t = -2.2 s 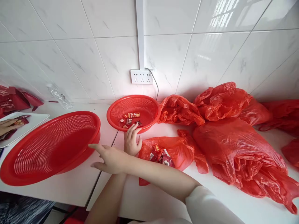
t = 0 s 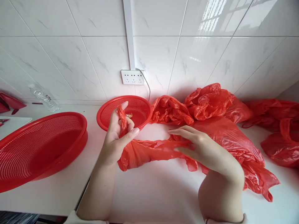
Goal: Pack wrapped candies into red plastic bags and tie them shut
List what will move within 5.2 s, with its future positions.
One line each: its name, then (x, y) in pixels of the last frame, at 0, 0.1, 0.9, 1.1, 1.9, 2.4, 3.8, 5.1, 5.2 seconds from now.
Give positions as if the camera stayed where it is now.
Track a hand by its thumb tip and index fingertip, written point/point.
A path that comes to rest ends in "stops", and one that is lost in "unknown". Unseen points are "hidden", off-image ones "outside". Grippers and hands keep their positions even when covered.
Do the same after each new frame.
red plastic bag: (147, 152) (149, 152) (144, 150) (147, 147) (149, 144) (157, 144) hidden hidden hidden
red plastic bag: (191, 162) (191, 162) (191, 162) (191, 162) (191, 162) (191, 162) (191, 162) (159, 138) (158, 137)
left hand: (138, 130)/(128, 104) (144, 136)/(136, 108) (149, 129)/(153, 131) (151, 142)/(151, 139) (139, 130)/(140, 130) (136, 135)/(130, 141) (132, 133)/(130, 134) (144, 125)/(146, 119) (140, 122)/(142, 118)
right hand: (178, 146)/(170, 130) (181, 139)/(173, 131) (164, 141)/(160, 145) (163, 147)/(159, 148) (163, 126)/(157, 124) (182, 133)/(179, 134) (247, 145)/(243, 127) (165, 125)/(163, 122) (167, 125)/(166, 120)

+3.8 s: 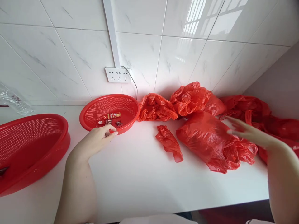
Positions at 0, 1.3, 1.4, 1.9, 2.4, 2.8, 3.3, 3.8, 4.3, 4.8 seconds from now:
red plastic bag: (169, 142) (141, 134) (139, 134) (149, 136) (146, 127) (161, 148) (159, 144) (150, 153) (144, 152) (133, 157)
left hand: (117, 132)/(116, 134) (128, 123)/(131, 117) (124, 120)/(127, 117) (130, 123)/(132, 126) (131, 123)/(132, 129) (151, 157)/(155, 161) (151, 158)/(163, 144) (154, 148)/(151, 153) (124, 142)/(126, 142) (138, 170)/(143, 170)
right hand: (220, 135)/(217, 120) (148, 121)/(147, 119) (150, 121)/(150, 117) (169, 111)/(168, 112) (165, 124)/(165, 106) (157, 134)/(151, 124) (174, 150)/(167, 149) (160, 153)/(157, 151) (162, 146)/(162, 149) (150, 148)/(147, 150)

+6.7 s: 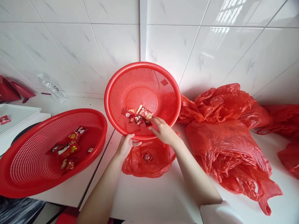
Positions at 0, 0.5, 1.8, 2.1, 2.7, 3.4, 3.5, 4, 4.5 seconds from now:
small red colander basket: (143, 101) (147, 100) (145, 100) (154, 101) (149, 100) (148, 103) (149, 102) (148, 101) (156, 103)
red wrapped candy: (147, 114) (149, 125) (151, 156) stops
left hand: (136, 134)/(137, 130) (139, 135)/(139, 129) (137, 135)/(138, 130) (140, 137)/(140, 130) (138, 136)/(140, 130) (138, 135)/(140, 131) (137, 135)/(140, 131) (138, 135)/(141, 129) (141, 137)/(144, 133)
right hand: (151, 128)/(148, 120) (150, 130)/(149, 125) (152, 140)/(146, 138) (150, 131)/(148, 124) (151, 134)/(149, 135) (155, 142)/(152, 143) (154, 144)/(151, 144) (151, 141)/(148, 142) (145, 137)/(140, 131)

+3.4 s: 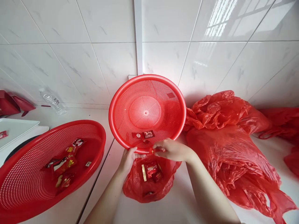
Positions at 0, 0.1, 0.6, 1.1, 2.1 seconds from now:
small red colander basket: (147, 114) (147, 113) (147, 112) (155, 114) (140, 110)
right hand: (156, 154)/(153, 154) (155, 155)/(152, 155) (151, 152)/(149, 153) (146, 148)/(140, 142) (156, 154)/(152, 140)

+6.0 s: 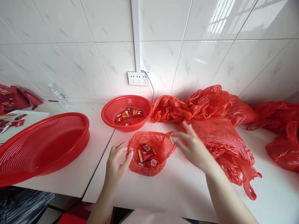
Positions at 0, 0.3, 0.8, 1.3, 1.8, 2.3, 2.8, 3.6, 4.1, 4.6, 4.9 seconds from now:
red plastic bag: (149, 153) (152, 145) (143, 144) (141, 135) (143, 129) (146, 130) (150, 120) (160, 133) (221, 162) (255, 143) (282, 128)
left hand: (132, 153)/(131, 153) (130, 142)/(131, 137) (154, 132)/(157, 123) (146, 121)/(147, 132) (140, 115)/(153, 119) (153, 137)/(152, 132) (140, 123)/(146, 116) (140, 131)/(143, 122) (136, 124)/(138, 121) (140, 126)/(142, 123) (142, 128)/(143, 124)
right hand: (171, 141)/(169, 140) (175, 128)/(172, 126) (152, 122)/(147, 121) (153, 126)/(150, 121) (160, 137)/(160, 139) (151, 121)/(142, 119) (172, 110)/(172, 123) (166, 128)/(167, 122) (224, 148)/(218, 143) unknown

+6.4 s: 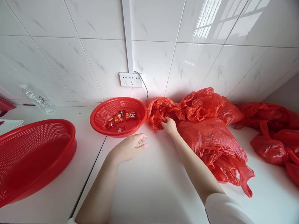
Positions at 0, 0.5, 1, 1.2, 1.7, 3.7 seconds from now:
red plastic bag: (158, 118) (149, 127) (148, 130) (148, 131) (152, 139) (148, 156)
left hand: (147, 143)/(149, 139) (137, 122)/(140, 117) unknown
right hand: (162, 122)/(162, 122) (163, 125)/(161, 135) (150, 163)/(143, 165) (153, 138)/(145, 135) (153, 143)/(157, 124) (165, 162)/(154, 145)

